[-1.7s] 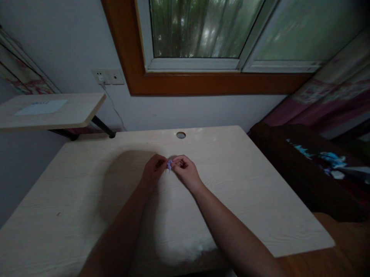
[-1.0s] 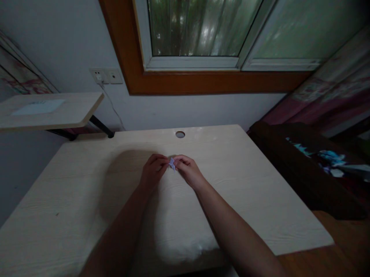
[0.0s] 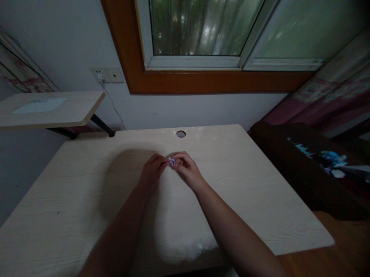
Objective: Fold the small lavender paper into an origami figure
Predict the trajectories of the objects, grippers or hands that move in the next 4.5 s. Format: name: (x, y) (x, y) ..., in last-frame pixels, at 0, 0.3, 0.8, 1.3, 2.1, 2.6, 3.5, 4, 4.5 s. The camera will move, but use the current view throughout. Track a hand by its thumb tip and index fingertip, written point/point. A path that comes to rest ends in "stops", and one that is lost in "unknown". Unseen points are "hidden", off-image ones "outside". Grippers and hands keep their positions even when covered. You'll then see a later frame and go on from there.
right hand: (174, 164)/(173, 159) (172, 164)/(171, 162) (171, 165)/(172, 162) (171, 164)/(172, 163) (171, 165)/(172, 165) (173, 165)/(173, 165) (173, 167)/(173, 167) (174, 165)/(173, 166) (174, 164)/(174, 164)

